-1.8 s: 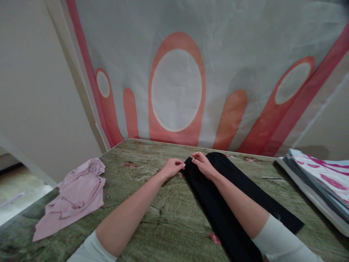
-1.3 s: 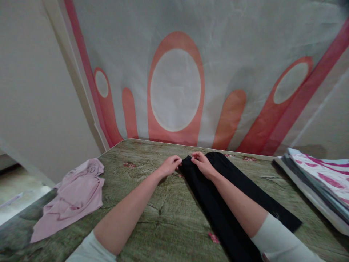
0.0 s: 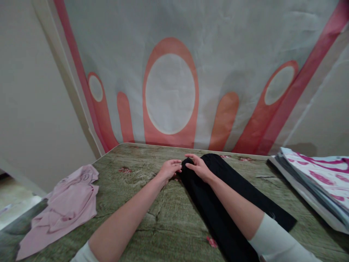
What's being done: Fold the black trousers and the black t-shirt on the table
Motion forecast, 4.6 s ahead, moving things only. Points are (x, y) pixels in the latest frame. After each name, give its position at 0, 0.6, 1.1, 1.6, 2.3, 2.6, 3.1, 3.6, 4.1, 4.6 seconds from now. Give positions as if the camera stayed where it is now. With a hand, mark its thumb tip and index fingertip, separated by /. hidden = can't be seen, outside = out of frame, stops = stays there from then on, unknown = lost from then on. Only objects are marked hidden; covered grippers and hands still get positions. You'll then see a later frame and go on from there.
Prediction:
black t-shirt: (229, 201) (228, 201) (226, 200) (231, 199) (235, 203) (224, 205) (217, 204) stops
left hand: (182, 167)/(181, 163) (177, 170)/(180, 170) (178, 165)/(178, 167) (193, 182)/(198, 173) (186, 177)/(191, 180) (198, 167)/(200, 164) (196, 167)/(200, 166) (198, 167)/(202, 163) (199, 165)/(202, 164) (196, 165)/(199, 165)
right hand: (186, 165)/(185, 156) (189, 165)/(188, 160) (189, 162)/(185, 160) (202, 181)/(200, 168) (214, 222)/(202, 191) (224, 211)/(207, 189) (205, 159)/(206, 163) (207, 161)/(207, 162) (207, 157)/(208, 158) (207, 158)/(206, 156)

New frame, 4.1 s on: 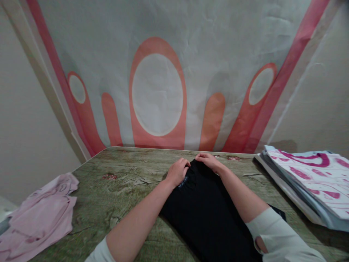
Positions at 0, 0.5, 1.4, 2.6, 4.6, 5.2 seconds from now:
black t-shirt: (207, 209) (205, 209) (206, 208) (210, 210) (177, 195) (180, 190)
left hand: (188, 168)/(190, 167) (185, 169)/(187, 168) (194, 166)/(196, 166) (192, 166)/(194, 159) outside (198, 226)/(207, 205)
right hand: (196, 159)/(197, 161) (196, 161)/(195, 158) (200, 164)/(195, 158) (205, 153)/(202, 152) (229, 184)/(227, 182) (230, 181)/(231, 180)

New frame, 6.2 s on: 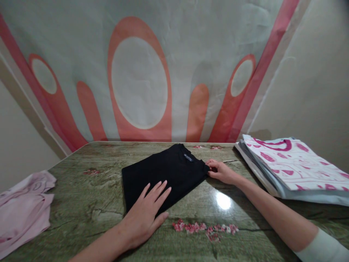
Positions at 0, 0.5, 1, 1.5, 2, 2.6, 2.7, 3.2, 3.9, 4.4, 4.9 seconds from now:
left hand: (166, 214)/(172, 190) (168, 192)/(172, 175) (205, 164)/(205, 162) (200, 156)/(200, 152) (192, 167)/(192, 160) (185, 163)/(186, 156) (187, 165)/(189, 161) (186, 163)/(185, 163) (186, 186)/(183, 170) unknown
right hand: (208, 173)/(207, 174) (210, 174)/(209, 175) (209, 173)/(210, 176) (210, 171)/(210, 172) (210, 170)/(214, 175) (212, 170)/(214, 173) (212, 166)/(212, 171) (208, 168)/(212, 171) (208, 173)/(204, 162) (215, 173)/(210, 168) (214, 172)/(209, 171)

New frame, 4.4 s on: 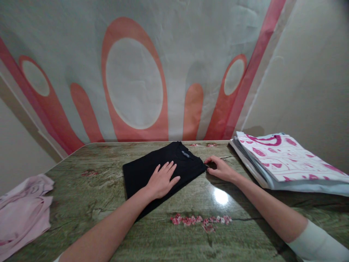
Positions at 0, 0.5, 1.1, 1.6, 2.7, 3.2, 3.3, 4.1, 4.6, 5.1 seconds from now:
black t-shirt: (161, 175) (161, 174) (165, 174) (175, 172) (189, 171) (187, 171) (188, 171) (195, 165) stops
right hand: (211, 169)/(206, 165) (209, 168)/(205, 168) (211, 166)/(204, 163) (207, 164)/(204, 160) (215, 166)/(209, 159) (197, 183)/(192, 170) (201, 181)/(194, 167) (186, 186)/(182, 175) (186, 194)/(182, 176) (202, 198)/(193, 178)

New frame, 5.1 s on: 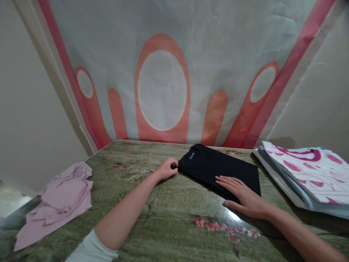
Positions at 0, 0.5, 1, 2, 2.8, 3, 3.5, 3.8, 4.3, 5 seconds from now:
left hand: (177, 168)/(178, 167) (178, 167)/(180, 167) (179, 165)/(179, 165) (181, 162)/(180, 164) (182, 165)/(179, 167) (181, 166)/(178, 168) (181, 165)/(176, 167) (181, 167)/(180, 161) (206, 182)/(206, 181) (204, 179)/(206, 179)
right hand: (227, 203)/(217, 182) (226, 204)/(216, 182) (227, 203)/(217, 182) (215, 185)/(213, 181) (221, 186)/(215, 183) (223, 186)/(218, 186) (218, 187)/(214, 186) (212, 186)/(213, 184) (211, 187)/(212, 184) (216, 184)/(214, 182)

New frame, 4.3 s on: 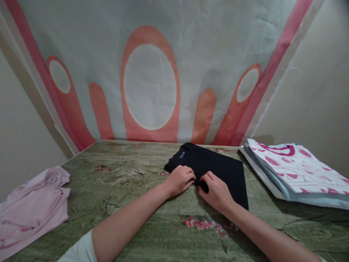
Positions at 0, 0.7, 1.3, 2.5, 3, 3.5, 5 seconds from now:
left hand: (195, 182)/(196, 181) (194, 179)/(196, 179) (194, 184)/(196, 175) (167, 159)/(166, 160) (170, 164)/(167, 165) (168, 164)/(164, 168) (187, 183)/(192, 174)
right hand: (201, 186)/(202, 183) (205, 183)/(203, 181) (209, 188)/(203, 186) unknown

